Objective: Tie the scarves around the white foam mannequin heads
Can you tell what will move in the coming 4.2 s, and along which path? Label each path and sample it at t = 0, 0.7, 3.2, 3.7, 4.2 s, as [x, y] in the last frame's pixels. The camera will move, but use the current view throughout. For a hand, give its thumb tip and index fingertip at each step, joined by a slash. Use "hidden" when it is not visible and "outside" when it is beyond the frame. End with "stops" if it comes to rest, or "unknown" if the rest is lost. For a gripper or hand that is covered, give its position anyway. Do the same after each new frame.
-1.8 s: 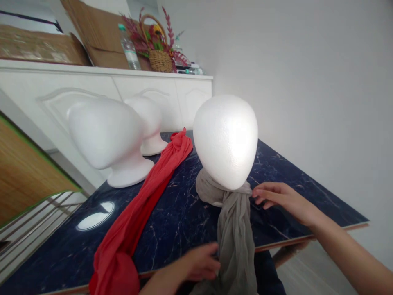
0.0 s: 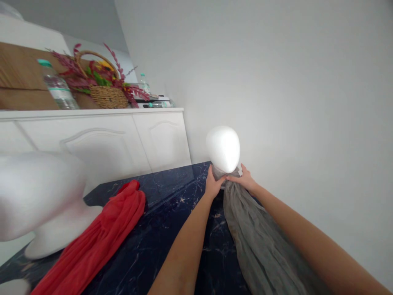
white foam mannequin head: [40, 199] [40, 199] [150, 228] [167, 221] [167, 221]
grey scarf: [241, 205] [255, 185] [240, 187] stops
coral pink scarf: [101, 234] [101, 234] [101, 234] [101, 234] [121, 233]
left hand: [225, 175]/[211, 165] [224, 177]/[214, 168] [95, 286]/[116, 224] [96, 215]/[108, 195] [120, 211]/[139, 189]
right hand: [226, 179]/[239, 165] [267, 183]/[260, 176] [188, 214]/[169, 221] [239, 223]/[228, 219] [233, 234]/[227, 230]

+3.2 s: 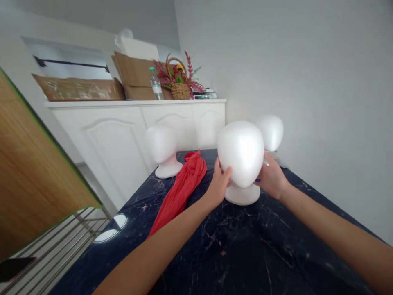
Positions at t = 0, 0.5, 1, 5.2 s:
coral pink scarf: [181, 188] [181, 188] [190, 180] [203, 181]
left hand: [231, 166]/[221, 156] [204, 154]/[205, 147] [193, 164]/[201, 154] [213, 188]/[218, 197]
right hand: [263, 151]/[247, 158] [283, 168]/[274, 168] [275, 179]/[269, 180] [264, 193]/[265, 202]

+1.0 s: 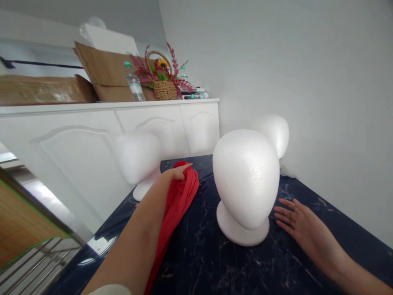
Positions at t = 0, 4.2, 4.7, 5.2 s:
coral pink scarf: [180, 197] [194, 207] [224, 226] [226, 236]
left hand: [183, 179]/[192, 165] [205, 233]/[213, 235] unknown
right hand: [290, 203]/[279, 201] [281, 232]/[282, 245] [246, 228]/[246, 225] [245, 244]/[246, 240]

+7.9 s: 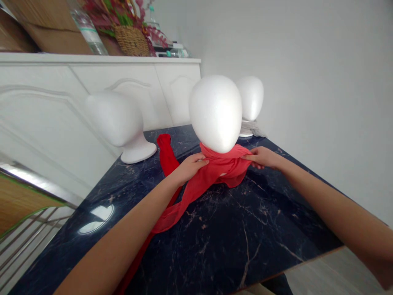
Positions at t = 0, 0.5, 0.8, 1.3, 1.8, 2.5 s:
white foam mannequin head: [216, 116] [211, 115] [225, 117] [216, 114] [258, 97] [273, 106]
coral pink scarf: [219, 168] [219, 166] [216, 171] [225, 167] [249, 156] [261, 152]
left hand: [212, 162]/[211, 166] [213, 162]/[217, 163] [215, 163]/[218, 167] [219, 163]/[215, 166] [250, 147]/[248, 148] [258, 147]/[257, 149]
right hand: [241, 158]/[252, 164] [228, 170]/[227, 184] [227, 161]/[221, 177] [238, 152]/[246, 144] [254, 140]/[255, 117] [263, 141]/[263, 128]

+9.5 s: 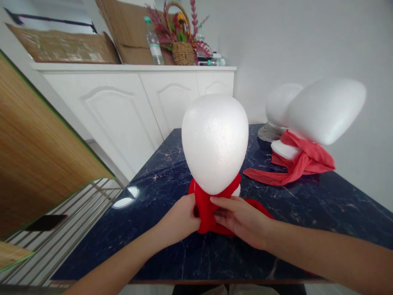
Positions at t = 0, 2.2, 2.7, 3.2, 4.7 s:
white foam mannequin head: [215, 147] [215, 147] [215, 147] [215, 147] outside
dark red scarf: [209, 209] [230, 215] [231, 210] [230, 208] outside
right hand: [209, 200]/[204, 196] [225, 244]/[218, 236] [238, 208]/[233, 213] [247, 192]/[245, 187] outside/[387, 179]

